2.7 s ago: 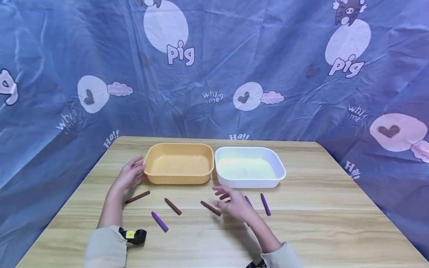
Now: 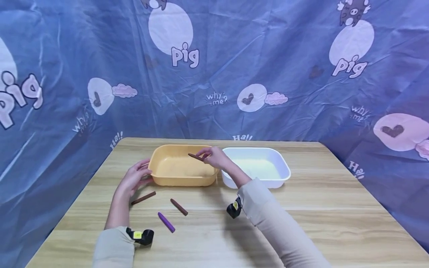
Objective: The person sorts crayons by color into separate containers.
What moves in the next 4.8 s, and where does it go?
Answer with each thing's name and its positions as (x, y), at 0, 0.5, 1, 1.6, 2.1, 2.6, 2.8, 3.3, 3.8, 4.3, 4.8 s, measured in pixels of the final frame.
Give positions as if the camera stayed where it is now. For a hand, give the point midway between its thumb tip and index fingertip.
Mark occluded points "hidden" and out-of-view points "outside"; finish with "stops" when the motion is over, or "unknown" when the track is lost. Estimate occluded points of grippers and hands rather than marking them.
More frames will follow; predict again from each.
brown crayon: (196, 157) (186, 151) (184, 158) (185, 163) stops
brown crayon: (179, 207) (179, 207) (179, 207) (179, 207) (179, 207) (179, 207) (179, 207) (179, 207) (178, 206) (178, 206) (180, 198)
right hand: (205, 160) (195, 152) (192, 159) (192, 162) (192, 160) (183, 170) (183, 185) (185, 202) (182, 210) (183, 212) (187, 204)

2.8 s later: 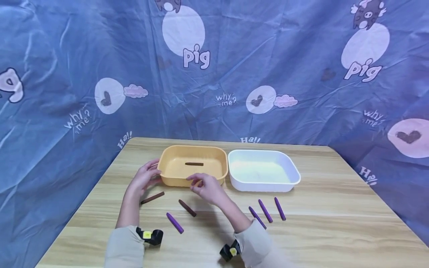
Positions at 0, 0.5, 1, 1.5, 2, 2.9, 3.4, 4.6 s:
brown crayon: (187, 208) (187, 208) (186, 206) (186, 206) (188, 199) (193, 165) (193, 164) (193, 168)
right hand: (192, 185) (193, 202) (190, 211) (191, 212) (195, 204) (201, 168) (201, 165) (198, 165)

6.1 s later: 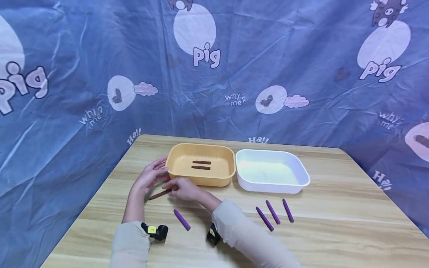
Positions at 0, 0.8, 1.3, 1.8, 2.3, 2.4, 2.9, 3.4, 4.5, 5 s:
brown crayon: (161, 194) (180, 198) (184, 201) (193, 190) (200, 168) (200, 167) (200, 171) (200, 175) (205, 176) (205, 176)
left hand: (169, 164) (169, 164) (169, 165) (169, 166) (169, 166) (169, 166) (169, 166) (169, 165) (169, 161) (185, 173)
right hand: (168, 193) (191, 201) (195, 202) (205, 191) (210, 170) (210, 169) (210, 172) (209, 175) (249, 158) (300, 163)

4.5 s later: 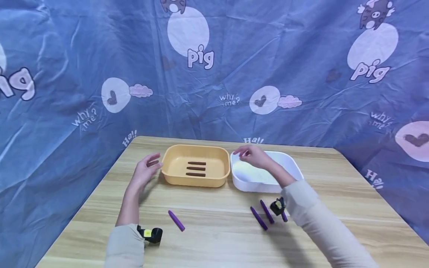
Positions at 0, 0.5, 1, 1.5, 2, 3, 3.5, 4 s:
purple crayon: (176, 220) (176, 220) (176, 220) (176, 220) (176, 222) (192, 202) (204, 194) (215, 185)
left hand: (163, 160) (178, 172) (184, 198) (179, 212) (177, 219) (190, 203) (200, 195) (212, 185)
right hand: (242, 157) (292, 162) (307, 165) (304, 167) stops

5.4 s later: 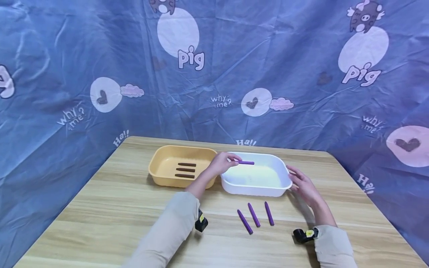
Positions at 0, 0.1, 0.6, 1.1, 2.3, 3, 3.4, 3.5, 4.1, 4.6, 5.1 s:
purple crayon: (246, 162) (248, 162) (254, 164) (250, 170) stops
purple crayon: (245, 222) (245, 222) (245, 222) (245, 222) (245, 222) (245, 222) (245, 222) (244, 220) (243, 221) (245, 217) (248, 207)
left hand: (244, 163) (247, 162) (254, 165) (249, 171) (255, 175) (246, 200) (245, 213) (245, 215) (241, 221) (242, 218) (246, 208)

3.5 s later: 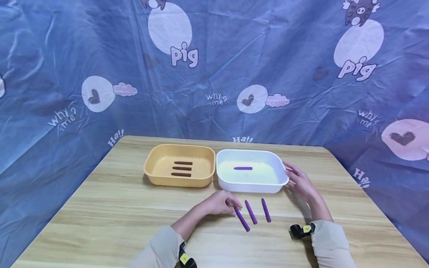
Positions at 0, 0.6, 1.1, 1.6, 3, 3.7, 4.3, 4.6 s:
purple crayon: (242, 219) (241, 220) (243, 217) (246, 207) (255, 165) (247, 171) stops
left hand: (243, 214) (240, 221) (240, 217) (244, 208) (255, 167) (247, 173) stops

